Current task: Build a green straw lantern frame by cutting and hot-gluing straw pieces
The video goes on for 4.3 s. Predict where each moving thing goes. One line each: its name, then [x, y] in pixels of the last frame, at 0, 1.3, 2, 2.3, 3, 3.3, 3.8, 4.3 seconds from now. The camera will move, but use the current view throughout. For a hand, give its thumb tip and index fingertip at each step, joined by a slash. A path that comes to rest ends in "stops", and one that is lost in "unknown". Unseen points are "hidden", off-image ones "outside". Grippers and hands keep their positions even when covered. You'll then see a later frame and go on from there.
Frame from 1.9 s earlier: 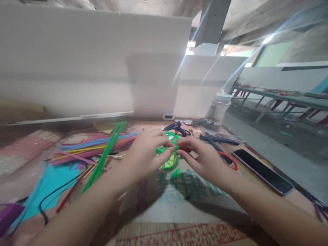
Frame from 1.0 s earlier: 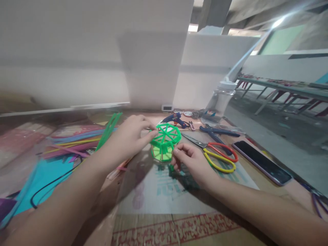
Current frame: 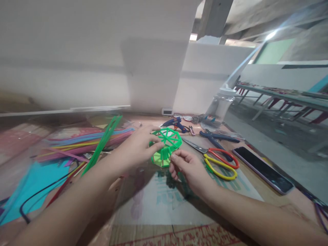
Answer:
left hand: [164, 143]/[163, 148] [166, 144]/[161, 147] [161, 138]/[166, 137] [159, 134]/[158, 137] [158, 134]/[156, 137] [166, 137]/[160, 140] [167, 141]/[163, 142] [160, 133]/[157, 140]
right hand: [169, 153]/[172, 162] [168, 153]/[170, 161] [173, 155]/[169, 162] [185, 142]/[186, 154] [184, 135]/[183, 138] [184, 143]/[175, 140] [188, 144]/[180, 140] [187, 146]/[181, 146]

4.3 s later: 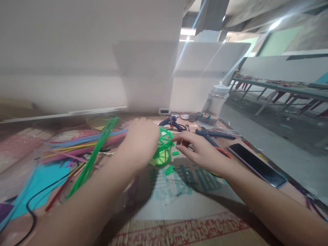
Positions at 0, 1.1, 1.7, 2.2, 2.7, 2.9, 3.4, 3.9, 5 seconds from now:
left hand: [152, 133]/[150, 139] [145, 149]/[157, 144] [150, 150]/[160, 147] [148, 150]/[159, 147] [158, 148]/[155, 153] [157, 148]/[154, 154] [158, 149]/[156, 154] [158, 150]/[156, 154] [147, 158]/[157, 139]
right hand: [177, 145]/[171, 145] [157, 153]/[160, 159] [162, 154]/[163, 162] [160, 155]/[162, 165] [159, 157]/[161, 168] [158, 157]/[161, 170] [152, 158]/[156, 166] [155, 154]/[159, 166] [195, 151]/[189, 144]

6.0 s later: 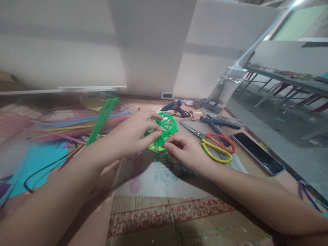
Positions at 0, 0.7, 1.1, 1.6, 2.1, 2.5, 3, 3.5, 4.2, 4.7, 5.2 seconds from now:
left hand: [161, 132]/[158, 139] [163, 134]/[158, 139] [163, 132]/[157, 140] [163, 132]/[160, 139] [165, 132]/[162, 136] [165, 131]/[161, 138] [155, 128]/[158, 125] [154, 130]/[156, 129] [140, 118]/[142, 111] [152, 116]/[154, 112] [156, 123]/[158, 124]
right hand: [163, 145]/[165, 151] [161, 145]/[165, 152] [159, 144]/[165, 150] [164, 142]/[164, 151] [176, 130]/[180, 143] [170, 142]/[174, 151] [166, 146]/[162, 133] [158, 146]/[158, 135] [171, 139]/[168, 136] [175, 133]/[170, 134] [176, 134]/[171, 134]

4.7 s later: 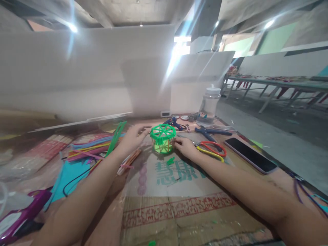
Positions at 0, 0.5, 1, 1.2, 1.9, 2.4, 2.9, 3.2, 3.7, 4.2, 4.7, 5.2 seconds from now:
short green straw piece: [171, 161] [171, 161] [171, 161] [171, 161] [171, 161] [171, 161] [170, 160] [173, 154] [168, 155] [169, 149] [168, 147] [166, 144]
left hand: [151, 131]/[153, 128] [154, 136]/[157, 137] [159, 143]/[159, 145] [160, 142]/[157, 146] [159, 141]/[158, 144] [154, 136]/[155, 134] [153, 135]/[154, 134] [153, 134]/[154, 131] [153, 133]/[155, 132] [168, 147]/[168, 149] [165, 141]/[163, 147] [165, 142]/[164, 147]
right hand: [173, 144]/[169, 145] [173, 144]/[170, 145] [172, 145]/[169, 147] [171, 146]/[169, 148] [171, 145]/[168, 148] [176, 138]/[173, 138] [173, 164]/[171, 165] [174, 155]/[172, 155] [166, 158]/[167, 163] [163, 153]/[167, 158] [169, 151]/[173, 155] [175, 147]/[176, 149]

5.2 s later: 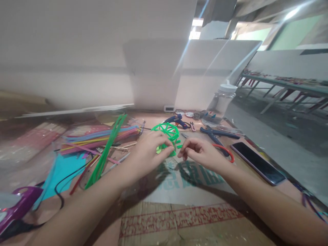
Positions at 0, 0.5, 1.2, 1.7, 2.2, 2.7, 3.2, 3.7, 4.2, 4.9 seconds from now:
blue hot glue gun: [174, 118] [174, 118] [174, 118] [174, 118] [174, 118] [174, 118] [174, 118] [174, 118] [174, 119] [194, 133]
short green straw piece: [174, 149] [172, 147] [173, 148] [173, 148] [176, 147] [173, 151] [169, 159] stops
left hand: [173, 147]/[171, 152] [172, 145]/[169, 150] [172, 146]/[170, 150] [172, 147]/[171, 152] [176, 149]/[174, 152] [174, 146]/[172, 149] [157, 132]/[157, 134] [161, 137]/[160, 137] [162, 138]/[161, 143] [161, 138]/[158, 144]
right hand: [182, 152]/[182, 153] [178, 149]/[181, 151] [179, 148]/[178, 149] [185, 153]/[183, 152] [180, 149]/[184, 158] [173, 154]/[174, 156] [173, 162]/[178, 168] [184, 128]/[185, 121] [175, 125]/[176, 123] [189, 141]/[192, 141]

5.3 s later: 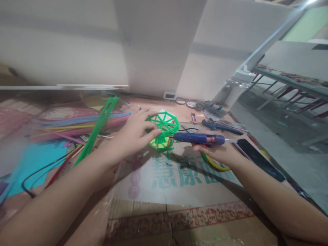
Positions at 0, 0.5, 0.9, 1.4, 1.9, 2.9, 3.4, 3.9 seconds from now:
right hand: [189, 149]/[195, 147] [186, 151]/[189, 145] [187, 150]/[191, 146] [186, 149]/[186, 142] [185, 148]/[190, 145] [186, 150]/[189, 144] [185, 149]/[192, 147] [188, 151]/[193, 149]

